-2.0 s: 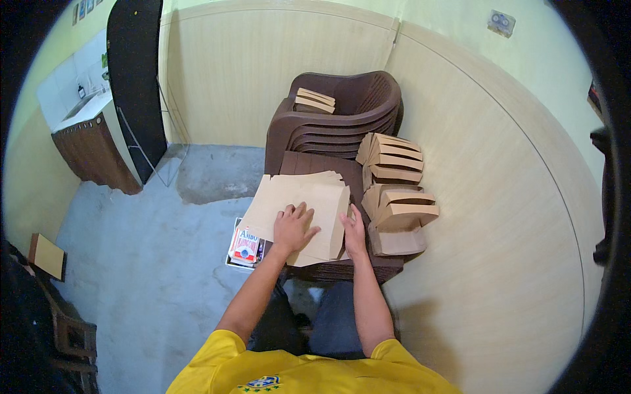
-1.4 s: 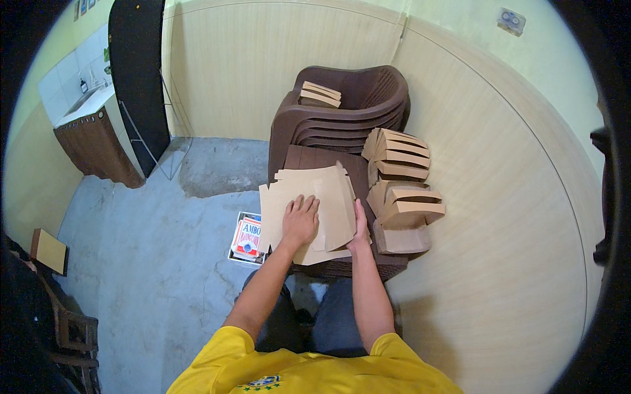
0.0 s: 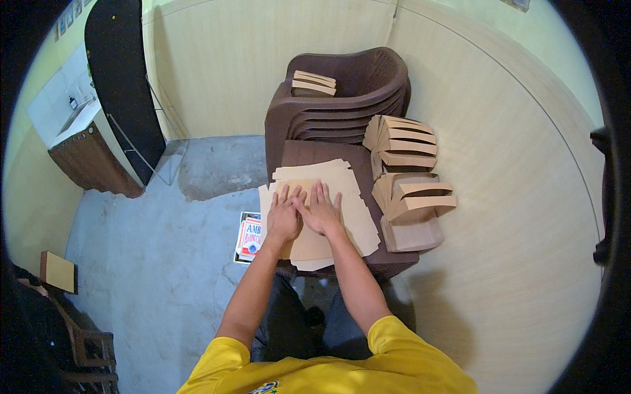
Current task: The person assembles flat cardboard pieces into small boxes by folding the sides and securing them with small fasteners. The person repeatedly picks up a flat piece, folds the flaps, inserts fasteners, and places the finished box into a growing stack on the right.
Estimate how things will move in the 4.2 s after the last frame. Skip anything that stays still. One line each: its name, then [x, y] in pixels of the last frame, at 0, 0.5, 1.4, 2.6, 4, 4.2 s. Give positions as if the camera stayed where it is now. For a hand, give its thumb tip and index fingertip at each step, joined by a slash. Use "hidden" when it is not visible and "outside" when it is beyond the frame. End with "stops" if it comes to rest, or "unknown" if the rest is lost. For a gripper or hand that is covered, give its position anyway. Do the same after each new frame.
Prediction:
flat brown cardboard box blank: [298, 215] [299, 215] [323, 203] [295, 220] [297, 229] [304, 217]
left hand: [301, 208]/[303, 192] [265, 192]/[265, 179] [316, 224]/[317, 207] [310, 201]/[310, 190] [265, 216]/[258, 210] [254, 216]/[254, 205]
right hand: [293, 201]/[318, 185] [305, 269]/[322, 230] [355, 221]/[356, 211] [294, 267]/[312, 224] [321, 271]/[321, 238] [340, 233]/[337, 221]

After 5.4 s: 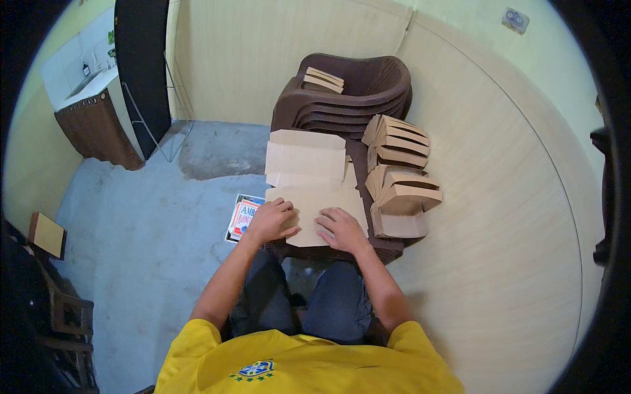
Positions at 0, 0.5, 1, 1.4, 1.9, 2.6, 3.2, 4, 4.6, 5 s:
left hand: [299, 229]/[292, 218] [298, 232]/[288, 219] [301, 233]/[293, 223] [302, 219]/[299, 214] [301, 214]/[297, 205] [275, 219]/[283, 205] [327, 235]/[326, 227] [334, 233]/[336, 225] stops
right hand: [319, 232]/[318, 220] [313, 233]/[316, 224] [314, 233]/[318, 225] [313, 218]/[318, 216] [312, 216]/[334, 192] [336, 214]/[337, 197] [350, 227]/[352, 216] [345, 231]/[355, 222] [345, 232]/[359, 220] [341, 226]/[354, 227]

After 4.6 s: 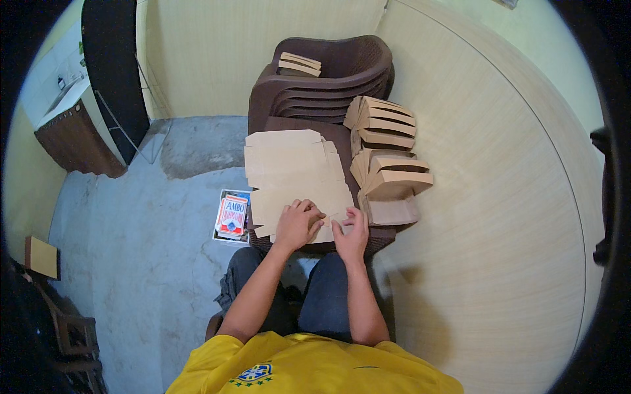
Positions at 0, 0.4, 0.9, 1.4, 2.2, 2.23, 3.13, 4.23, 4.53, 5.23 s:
left hand: [321, 224]/[322, 216] [322, 223]/[320, 217] [320, 210]/[314, 196] [319, 215]/[315, 195] [316, 209]/[312, 193] [316, 209]/[312, 194] [310, 192]/[307, 169] [306, 181]/[301, 175] [306, 181]/[297, 163] [308, 180]/[306, 162]
right hand: [332, 223]/[346, 209] [328, 216]/[343, 216] [325, 203]/[335, 199] [318, 195]/[336, 194] [320, 211]/[322, 206] [321, 210]/[325, 206] [318, 171]/[325, 172] [315, 164]/[329, 166] [311, 170]/[331, 168] [315, 166]/[320, 162]

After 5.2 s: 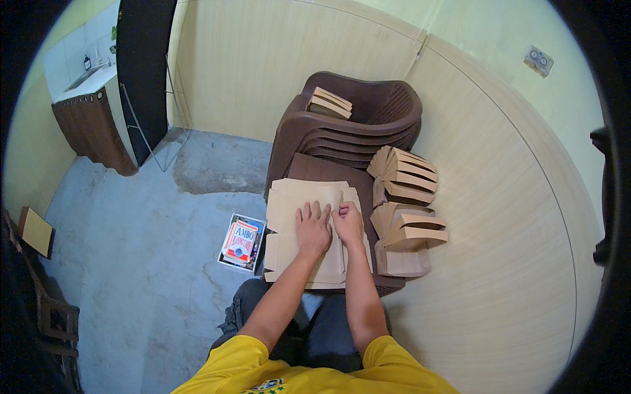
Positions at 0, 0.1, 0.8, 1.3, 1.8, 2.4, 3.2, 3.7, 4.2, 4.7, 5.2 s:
left hand: [327, 222]/[328, 204] [328, 218]/[330, 201] [322, 213]/[324, 199] [323, 216]/[323, 205] [322, 212]/[320, 197] [337, 215]/[327, 191] [337, 215]/[323, 188] [339, 216]/[328, 193] [338, 215]/[324, 190] [336, 216]/[325, 192] [335, 210]/[320, 191]
right hand: [336, 210]/[341, 206] [339, 212]/[344, 206] [332, 216]/[332, 212] [328, 218]/[345, 217] [336, 196]/[346, 192] [333, 187]/[335, 190] [330, 193]/[337, 192] [338, 196]/[336, 187] [330, 193]/[335, 187] [330, 191]/[338, 190] [346, 188]/[348, 192]

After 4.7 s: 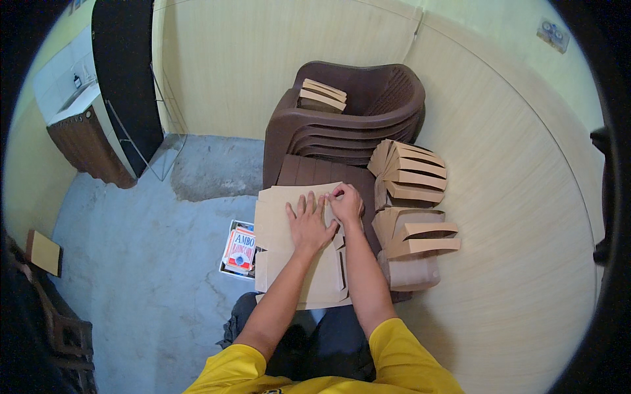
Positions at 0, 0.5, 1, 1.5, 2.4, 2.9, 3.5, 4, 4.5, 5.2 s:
flat brown cardboard box blank: [297, 245] [297, 243] [293, 242] [290, 250] [289, 249] [289, 252] [290, 258] [285, 254] [291, 270] [293, 275]
left hand: [334, 222]/[320, 196] [333, 216]/[315, 195] [279, 241]/[273, 227] [330, 293]/[326, 263] [344, 270]/[345, 260] [340, 269]/[345, 265] [330, 288]/[326, 272] [328, 263]/[331, 254] [317, 249]/[317, 238] [318, 247]/[320, 235]
right hand: [327, 194]/[336, 192] [343, 191]/[347, 194] [328, 248]/[334, 231] [348, 273]/[357, 265] [348, 268]/[356, 254] [346, 269]/[356, 258] [356, 264]/[356, 258] [345, 267]/[353, 258] [327, 244]/[338, 236] [334, 252]/[345, 254]

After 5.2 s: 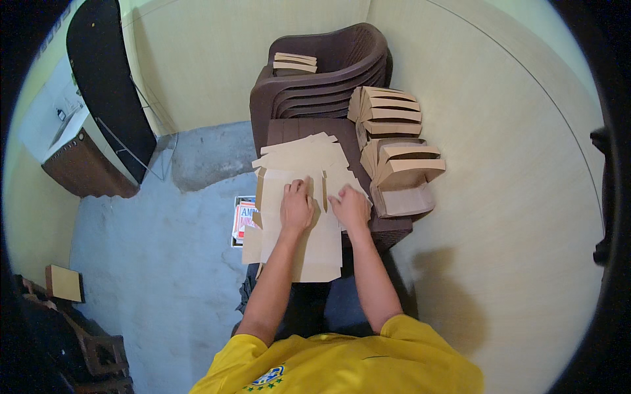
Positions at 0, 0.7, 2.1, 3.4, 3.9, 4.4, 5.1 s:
flat brown cardboard box blank: [296, 225] [297, 214] [293, 210] [294, 188] [292, 185] [292, 179] [288, 177]
left hand: [313, 193]/[313, 182] [318, 198]/[321, 188] [313, 198]/[313, 189] [316, 199]/[312, 193] [320, 207]/[309, 184] [325, 198]/[329, 187] [317, 203]/[314, 189]
right hand: [330, 196]/[340, 196] [327, 208]/[327, 198] [332, 220]/[346, 209] [325, 200]/[342, 200] [335, 217]/[349, 210] [337, 206]/[347, 196] [325, 211]/[331, 208]

